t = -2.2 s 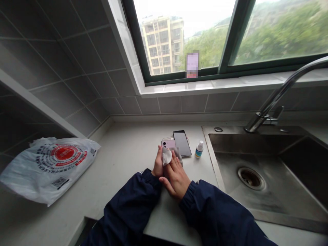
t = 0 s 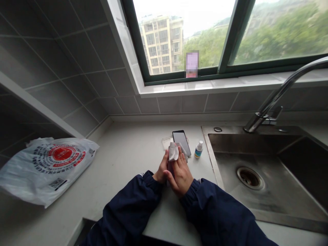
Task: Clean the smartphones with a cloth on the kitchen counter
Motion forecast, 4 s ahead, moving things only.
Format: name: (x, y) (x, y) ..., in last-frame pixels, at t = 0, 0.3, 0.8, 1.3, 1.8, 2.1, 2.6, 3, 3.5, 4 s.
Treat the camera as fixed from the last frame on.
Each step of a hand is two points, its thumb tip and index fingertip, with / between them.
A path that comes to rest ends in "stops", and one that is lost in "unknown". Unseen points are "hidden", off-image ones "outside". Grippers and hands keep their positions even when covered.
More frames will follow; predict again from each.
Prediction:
light pink smartphone: (172, 159) (166, 152) (171, 158) (166, 152) (170, 156) (166, 152) (170, 156) (159, 151) (164, 154) (162, 153)
light gray cleaning cloth: (175, 152) (169, 156) (173, 153) (169, 157) (172, 155) (169, 157) (171, 155) (164, 161) (168, 158) (167, 159)
left hand: (168, 149)/(178, 145) (159, 145)/(171, 149) (165, 147)/(177, 149) (158, 145)/(172, 148) (163, 147)/(175, 150) (158, 145)/(172, 149) (162, 147)/(175, 149) (148, 143)/(165, 143) (154, 144)/(171, 145) (152, 144)/(169, 144)
right hand: (165, 171)/(172, 150) (159, 179)/(163, 156) (162, 174)/(169, 152) (158, 180)/(163, 156) (161, 176)/(166, 153) (158, 180)/(163, 156) (161, 176)/(165, 154) (157, 183)/(158, 161) (160, 177)/(164, 156) (161, 175)/(163, 156)

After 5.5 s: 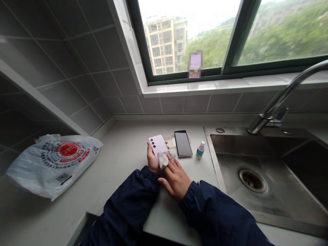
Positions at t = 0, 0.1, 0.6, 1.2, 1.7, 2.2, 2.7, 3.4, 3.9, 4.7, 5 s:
light pink smartphone: (159, 150) (160, 150) (172, 161) (156, 149) (172, 164) (160, 148) (154, 148) (160, 150) (163, 148) stops
light gray cleaning cloth: (165, 159) (165, 159) (175, 150) (165, 159) (176, 149) (165, 159) (163, 160) (167, 156) (170, 155) (162, 159) (165, 157)
left hand: (149, 142)/(165, 142) (149, 143)/(166, 142) (168, 148)/(180, 145) (144, 142)/(162, 140) (171, 148)/(183, 146) (149, 143)/(166, 142) (143, 145)/(159, 141) (150, 144)/(166, 144) (153, 142)/(166, 144) (154, 142)/(166, 144) (159, 144)/(169, 145)
right hand: (160, 179)/(160, 160) (160, 178)/(160, 160) (166, 169)/(172, 149) (161, 177)/(160, 159) (167, 167)/(173, 148) (160, 178)/(159, 161) (160, 181)/(158, 163) (167, 170)/(162, 159) (170, 166)/(166, 154) (170, 166)/(166, 159) (171, 165)/(168, 153)

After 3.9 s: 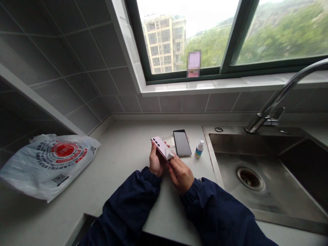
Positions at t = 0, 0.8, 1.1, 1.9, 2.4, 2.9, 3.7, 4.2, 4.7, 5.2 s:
light gray cleaning cloth: (169, 154) (162, 159) (164, 157) (165, 157) (164, 157) (164, 156) (170, 157) (176, 156) (172, 162) (169, 163)
left hand: (153, 142)/(165, 143) (153, 142)/(166, 144) (158, 144)/(169, 144) (152, 142)/(164, 143) (151, 141)/(163, 142) (154, 142)/(167, 142) (157, 140)/(164, 144) (158, 142)/(165, 138) (150, 139)/(156, 136) (154, 140)/(162, 138)
right hand: (169, 166)/(165, 154) (169, 166)/(166, 159) (170, 164)/(167, 152) (171, 164)/(166, 153) (170, 165)/(166, 152) (168, 166)/(166, 151) (175, 164)/(170, 153) (174, 156)/(174, 151) (175, 160)/(172, 157) (172, 163)/(169, 160)

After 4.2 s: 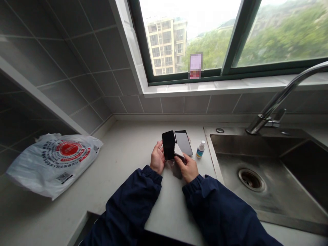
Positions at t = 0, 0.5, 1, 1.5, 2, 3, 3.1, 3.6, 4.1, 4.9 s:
black smartphone: (183, 143) (183, 143) (183, 143) (183, 143) (184, 143) (183, 144) (184, 144) (184, 142) (184, 145) (173, 145)
light gray cleaning cloth: (178, 156) (173, 161) (171, 162) (174, 160) (175, 161) (177, 156) (177, 156) (176, 153) (177, 154) (170, 167)
left hand: (160, 142)/(167, 139) (152, 139)/(158, 136) (156, 140)/(163, 138) (162, 141)/(155, 138) (162, 142)/(158, 139) (164, 143)/(173, 140) (165, 143)/(174, 141) (166, 144)/(174, 141) (166, 144)/(175, 143) (165, 142)/(177, 141)
right hand: (176, 156)/(175, 151) (176, 160)/(174, 157) (174, 163)/(170, 160) (178, 160)/(174, 158) (178, 160)/(174, 157) (180, 156)/(175, 153) (181, 155)/(175, 152) (180, 153)/(176, 150) (181, 153)/(176, 150) (174, 168)/(168, 163)

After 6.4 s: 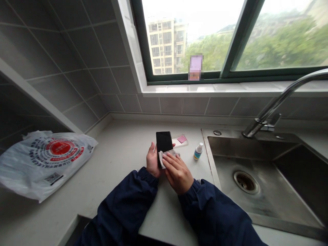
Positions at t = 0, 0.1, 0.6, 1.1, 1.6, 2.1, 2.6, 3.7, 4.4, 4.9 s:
black smartphone: (165, 148) (165, 149) (165, 148) (173, 152) (168, 150) (168, 151) (168, 151) (166, 150) (175, 157) (174, 158)
light gray cleaning cloth: (166, 157) (167, 158) (167, 155) (174, 148) (169, 154) (169, 151) (168, 152) (167, 153) (178, 145) (177, 145)
left hand: (154, 142)/(169, 140) (155, 143)/(170, 141) (155, 143)/(169, 140) (163, 146)/(173, 141) (159, 145)/(171, 143) (160, 144)/(172, 142) (160, 144)/(174, 145) (155, 144)/(168, 142) (167, 149)/(179, 145) (165, 148)/(177, 145)
right hand: (167, 168)/(160, 160) (169, 166)/(163, 158) (160, 175)/(161, 156) (164, 167)/(170, 148) (161, 173)/(163, 153) (160, 174)/(166, 153) (158, 177)/(162, 156) (159, 177)/(161, 157) (166, 167)/(174, 147) (167, 166)/(174, 147)

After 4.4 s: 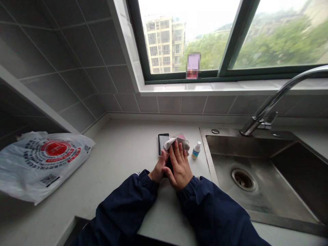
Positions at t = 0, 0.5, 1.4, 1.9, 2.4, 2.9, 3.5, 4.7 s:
black smartphone: (173, 156) (172, 157) (160, 146) (161, 146) (174, 152) (175, 158) (163, 146) (173, 155)
light gray cleaning cloth: (176, 144) (175, 144) (161, 159) (161, 158) (173, 145) (182, 143) (164, 152) (177, 140)
left hand: (165, 149)/(177, 144) (163, 148)/(175, 144) (143, 142)/(161, 137) (144, 143)/(164, 139) (161, 148)/(176, 144) (167, 153)/(179, 145) (147, 144)/(165, 138) (162, 150)/(178, 144)
right hand: (164, 167)/(172, 146) (165, 166)/(172, 146) (157, 179)/(153, 166) (155, 180)/(154, 162) (163, 170)/(170, 149) (169, 164)/(176, 144) (156, 178)/(158, 157) (169, 162)/(178, 144)

